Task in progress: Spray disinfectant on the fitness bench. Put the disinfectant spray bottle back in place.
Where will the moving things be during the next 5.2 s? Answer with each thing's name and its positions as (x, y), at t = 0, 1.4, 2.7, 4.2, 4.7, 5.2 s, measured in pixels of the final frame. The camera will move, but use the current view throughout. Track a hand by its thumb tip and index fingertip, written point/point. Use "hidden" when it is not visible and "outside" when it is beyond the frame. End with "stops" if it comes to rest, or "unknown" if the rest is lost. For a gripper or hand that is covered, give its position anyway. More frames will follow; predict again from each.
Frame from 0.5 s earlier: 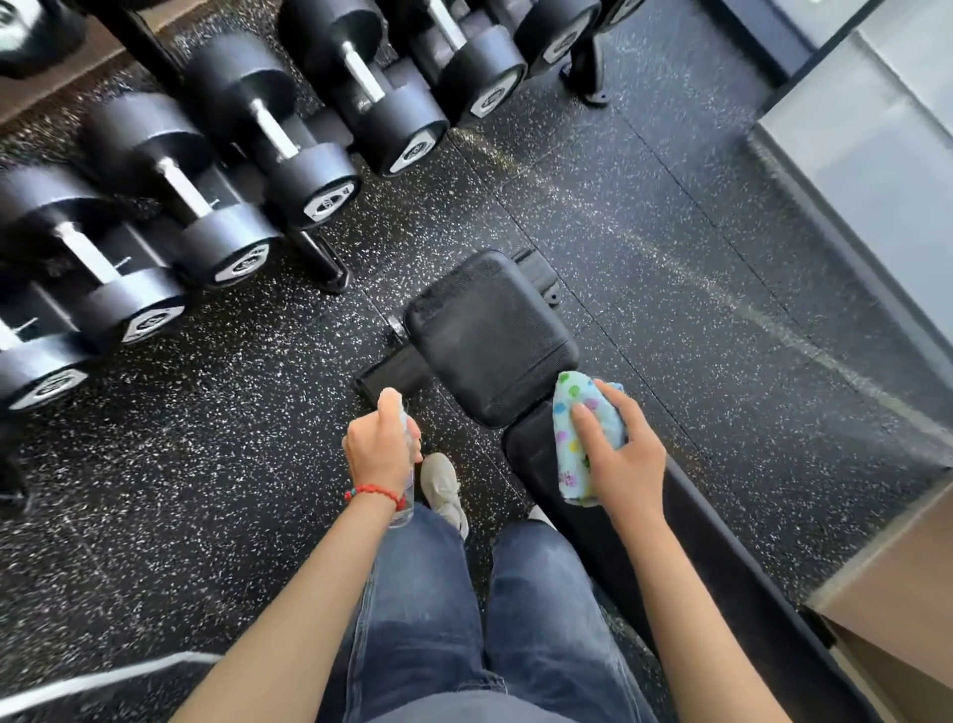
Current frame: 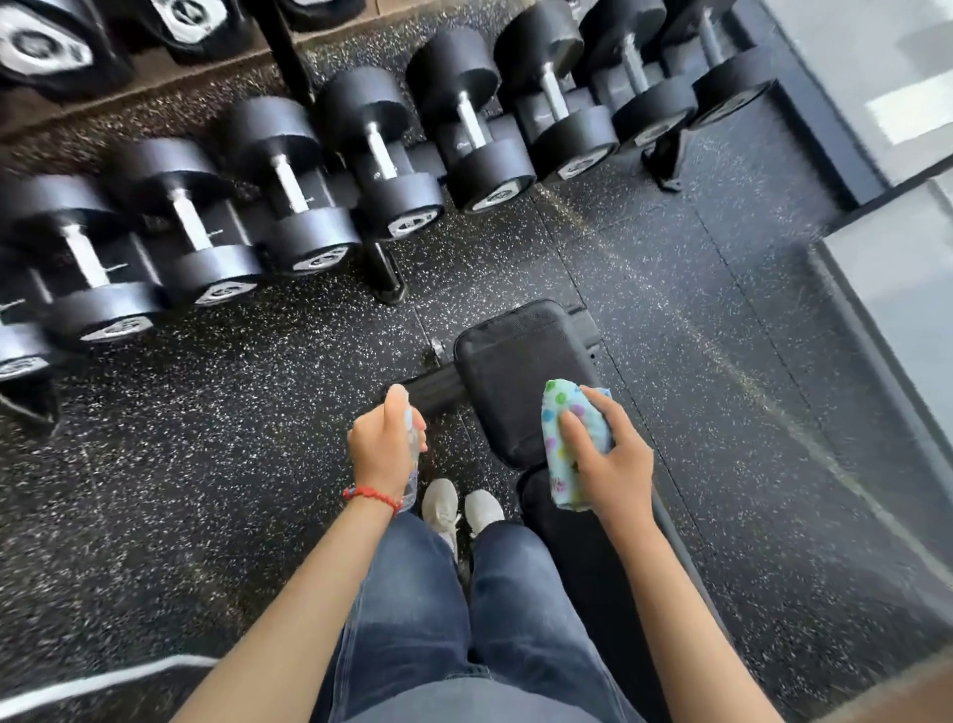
small clear spray bottle: (408, 459) outside outside outside outside outside
light blue cloth with colorful dots: (570, 443) outside outside outside outside outside
left hand: (397, 387)/(431, 430) outside outside outside outside outside
right hand: (564, 415)/(573, 392) outside outside outside outside outside

